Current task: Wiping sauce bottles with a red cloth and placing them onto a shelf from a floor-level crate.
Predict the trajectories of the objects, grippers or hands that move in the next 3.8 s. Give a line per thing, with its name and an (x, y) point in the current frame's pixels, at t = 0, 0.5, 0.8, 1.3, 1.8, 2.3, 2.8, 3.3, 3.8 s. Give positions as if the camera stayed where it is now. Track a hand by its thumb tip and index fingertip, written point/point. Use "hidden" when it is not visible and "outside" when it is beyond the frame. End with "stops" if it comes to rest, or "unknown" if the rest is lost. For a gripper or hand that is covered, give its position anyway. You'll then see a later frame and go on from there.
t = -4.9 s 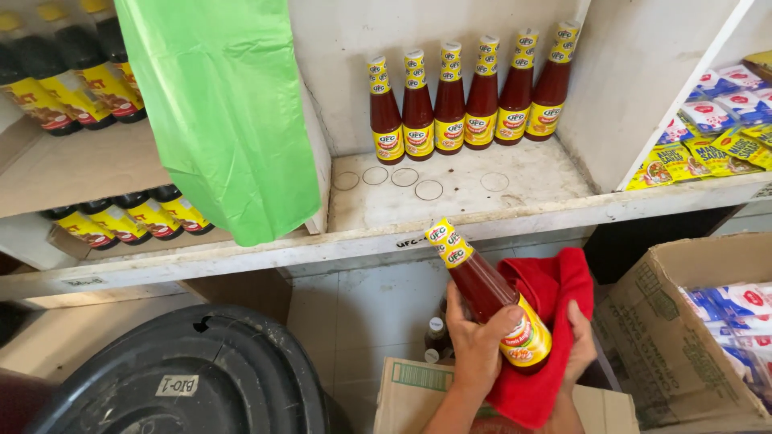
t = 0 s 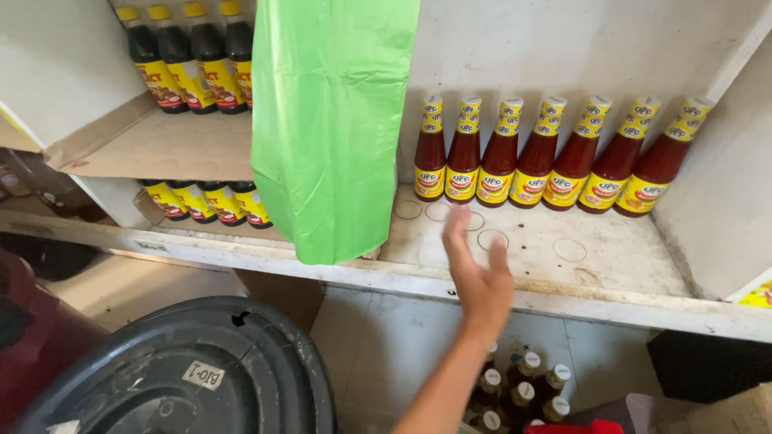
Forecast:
left hand: (501, 241)/(466, 211) outside outside outside outside outside outside outside outside

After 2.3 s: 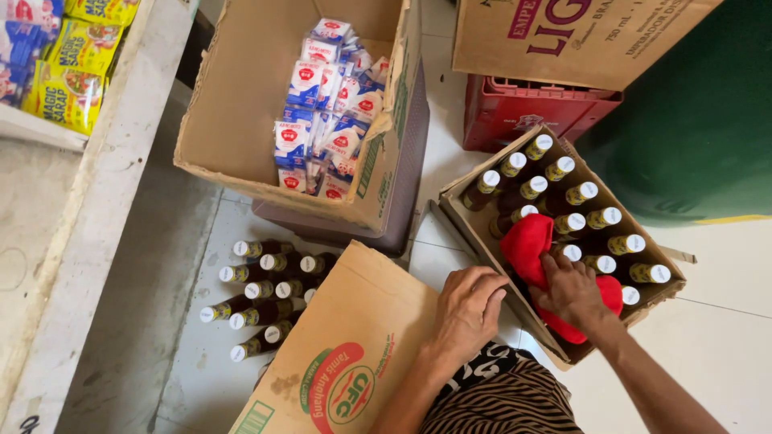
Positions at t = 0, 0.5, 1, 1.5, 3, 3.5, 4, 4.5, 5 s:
red cloth: (549, 271) (543, 272) (589, 235) (473, 160) (262, 271) (289, 289) (282, 275) (345, 231) (308, 262)
UFC ketchup bottle with yellow label: (537, 274) (533, 264) (528, 255) (422, 240) (300, 336) (249, 312) (214, 312) (197, 317) (165, 347)
left hand: (500, 292)/(506, 277) (503, 297)/(506, 281) (513, 288)/(486, 223) (446, 298)/(406, 254) (320, 405)/(334, 324) (305, 369)/(254, 313) (221, 357)/(202, 321) (165, 379)/(181, 330) (166, 385)/(160, 335)
right hand: (532, 289)/(543, 254) (540, 279)/(545, 250) (602, 256)/(600, 232) (484, 179)/(462, 176) (304, 271)/(245, 319) (278, 320)/(246, 287) (263, 310)/(260, 279) (328, 301)/(303, 270) (294, 281)/(247, 276)

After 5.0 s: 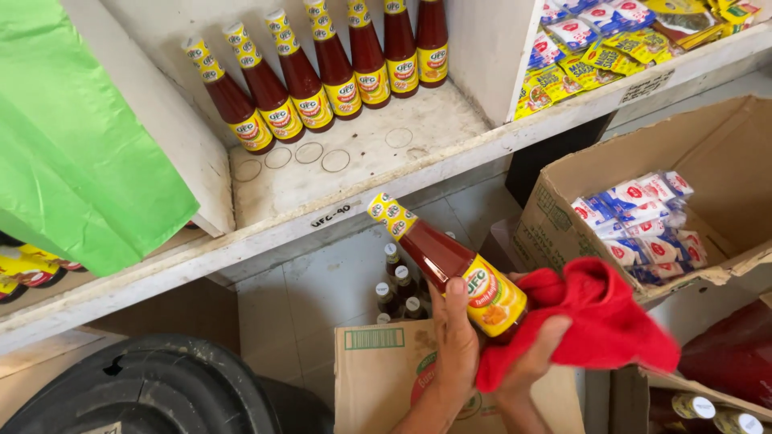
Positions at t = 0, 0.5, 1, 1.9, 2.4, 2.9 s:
red cloth: (585, 323) (554, 290) (524, 307) (584, 334) (539, 303) (533, 265)
UFC ketchup bottle with yellow label: (449, 265) (441, 266) (441, 250) (449, 282) (460, 285) (486, 289)
left hand: (454, 286)/(455, 257) (452, 289)/(441, 252) (479, 279)/(442, 242) (447, 295)/(467, 249) (464, 317)/(483, 261) (495, 297)/(482, 265)
right hand: (569, 322)/(522, 284) (521, 296)/(521, 278) (505, 337)/(497, 318) (528, 281)/(504, 273) (545, 344)/(503, 294) (521, 282)/(505, 265)

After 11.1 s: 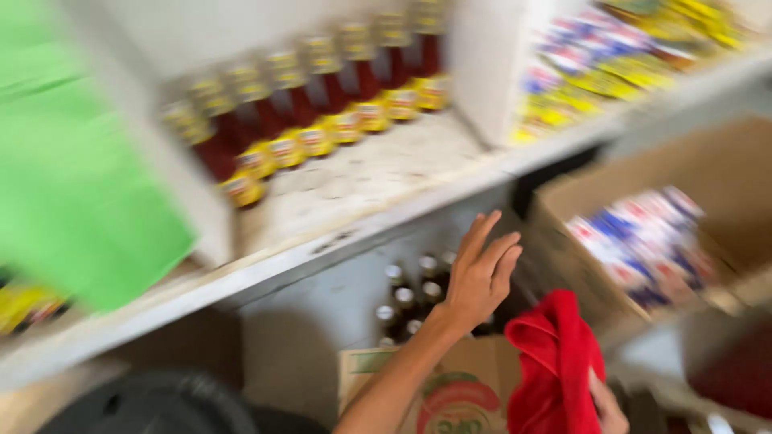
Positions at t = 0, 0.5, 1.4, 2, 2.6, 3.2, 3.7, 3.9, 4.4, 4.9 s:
red cloth: (555, 368) outside outside outside (750, 420) (507, 312) (493, 256) (488, 268) (465, 266) (462, 268)
UFC ketchup bottle with yellow label: hidden outside outside outside outside (477, 287) (450, 303) (445, 286) (423, 259) (423, 283)
left hand: (515, 251)/(515, 235) (622, 365)/(626, 342) outside outside outside/(634, 382) (489, 341)/(474, 294) (470, 340)/(479, 312) (488, 347)/(455, 286) (457, 320)/(404, 269) (443, 309)/(431, 279)
right hand: (588, 401)/(595, 377) outside outside outside outside (518, 300)/(503, 272) (497, 280)/(462, 265) (480, 301)/(456, 271) (454, 291)/(450, 271) (455, 266)/(446, 254)

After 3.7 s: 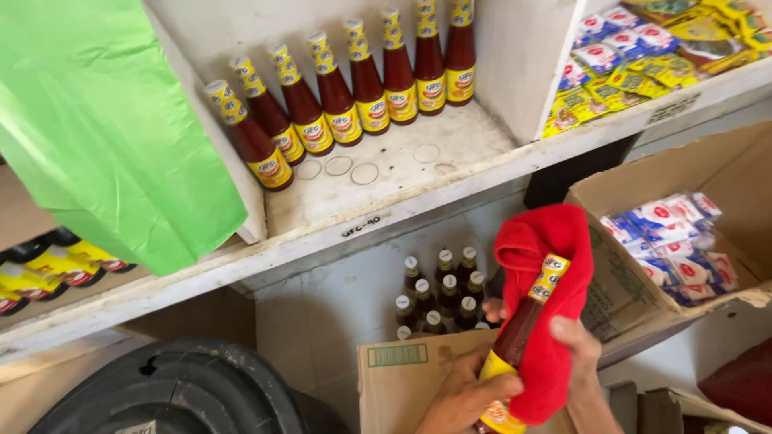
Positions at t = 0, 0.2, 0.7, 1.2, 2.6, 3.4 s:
red cloth: (552, 295) (544, 307) (510, 298) (508, 300) (519, 242) (530, 314)
UFC ketchup bottle with yellow label: (516, 344) (512, 324) (482, 288) (478, 314) (491, 330) (449, 302)
left hand: (515, 382)/(523, 352) (534, 393)/(499, 318) (504, 357)/(451, 292) (486, 341)/(474, 306) (484, 349)/(477, 318) (468, 329)/(450, 291)
right hand: (556, 323)/(513, 299) (532, 342)/(503, 303) (496, 323)/(491, 301) (502, 297)/(490, 283) (512, 263)/(506, 248) (558, 307)/(533, 283)

